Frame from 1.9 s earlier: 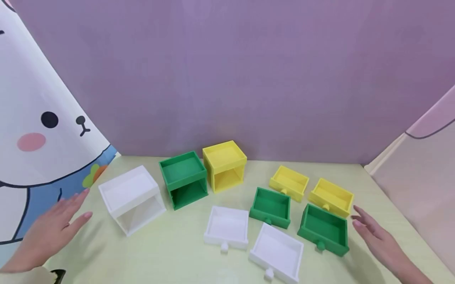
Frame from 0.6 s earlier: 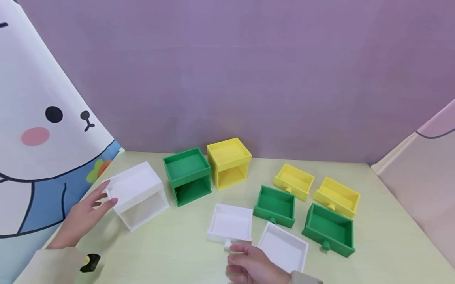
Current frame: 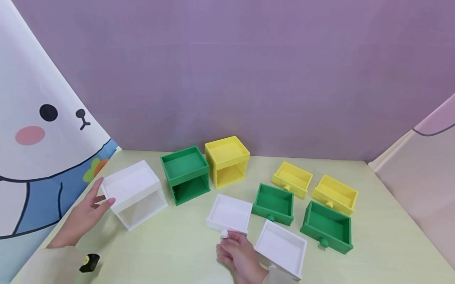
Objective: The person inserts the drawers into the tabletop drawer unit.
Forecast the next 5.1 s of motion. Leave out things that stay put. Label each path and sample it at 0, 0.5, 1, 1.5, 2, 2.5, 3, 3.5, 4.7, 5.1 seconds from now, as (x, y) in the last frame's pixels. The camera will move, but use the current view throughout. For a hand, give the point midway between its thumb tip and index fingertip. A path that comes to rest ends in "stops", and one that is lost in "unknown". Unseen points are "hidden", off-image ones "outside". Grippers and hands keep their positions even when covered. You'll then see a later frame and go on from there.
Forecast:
white drawer with knob: (229, 215) (229, 214) (218, 216) (188, 227) (163, 231) (161, 231) (160, 232) (161, 231) (156, 228) (156, 227)
left hand: (105, 186) (105, 186) (106, 187) (106, 187) (106, 186) (112, 189) (112, 190) stops
right hand: (221, 239) (220, 231) (212, 234) (187, 245) (168, 247) (166, 246) (164, 247) (165, 247) (159, 242) (158, 243)

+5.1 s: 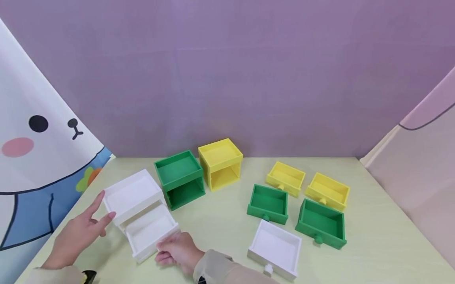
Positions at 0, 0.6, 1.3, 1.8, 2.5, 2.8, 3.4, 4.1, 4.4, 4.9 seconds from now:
white drawer with knob: (152, 232) (150, 229) (149, 227) (146, 226) (145, 223) stops
white drawer with knob: (274, 249) (274, 249) (274, 249) (274, 249) (274, 249) (274, 249) (274, 249) (274, 249) (276, 243) (276, 237)
right hand: (154, 248) (155, 241) (154, 239) (151, 236) (148, 230) (147, 229) (159, 235) (251, 255) (266, 268) (268, 266)

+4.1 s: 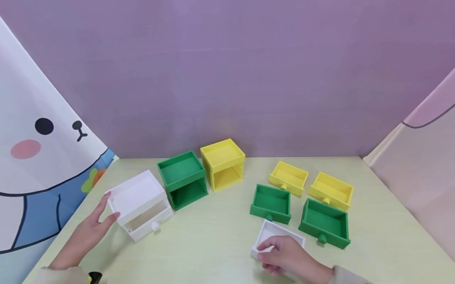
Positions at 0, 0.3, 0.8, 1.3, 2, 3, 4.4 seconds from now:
white drawer with knob: (278, 241) (279, 243) (279, 237) (279, 235) (262, 245) (222, 230) (157, 233)
right hand: (254, 255) (269, 268) (272, 266) (276, 261) (271, 266) (233, 248) (169, 251)

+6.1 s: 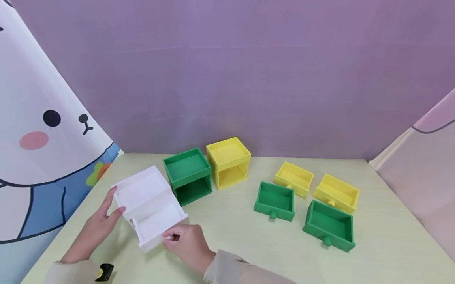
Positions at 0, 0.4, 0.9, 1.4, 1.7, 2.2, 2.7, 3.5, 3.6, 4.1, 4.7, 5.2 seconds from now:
white drawer with knob: (158, 222) (158, 222) (158, 221) (158, 220) (156, 221) (155, 220) (156, 219) (155, 217) (155, 215) (152, 214) stops
right hand: (160, 241) (163, 244) (164, 240) (159, 238) (161, 240) (161, 235) (160, 232) (156, 227) (156, 226) (152, 223) (150, 217) (149, 216)

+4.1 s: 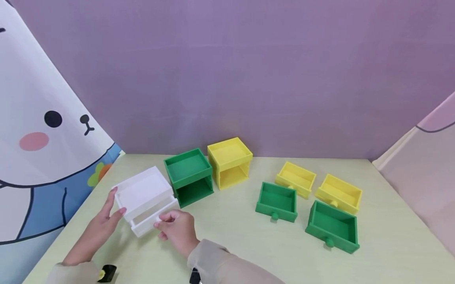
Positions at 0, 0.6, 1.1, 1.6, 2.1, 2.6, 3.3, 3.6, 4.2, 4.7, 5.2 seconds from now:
white drawer with knob: (152, 215) (153, 214) (153, 211) (152, 210) (158, 206) stops
right hand: (153, 224) (151, 218) (150, 217) (149, 216) (185, 215) (228, 210) (270, 213) (273, 216) (273, 217) (272, 221) (280, 225)

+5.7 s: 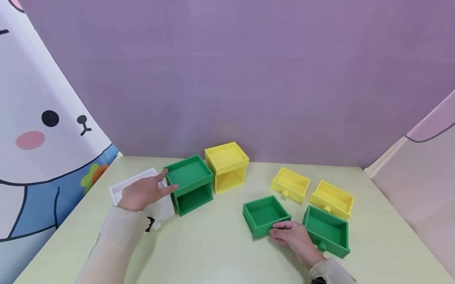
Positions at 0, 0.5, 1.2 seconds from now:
green drawer with knob: (267, 216) (262, 211) (239, 206)
right hand: (268, 231) (265, 226) (244, 220)

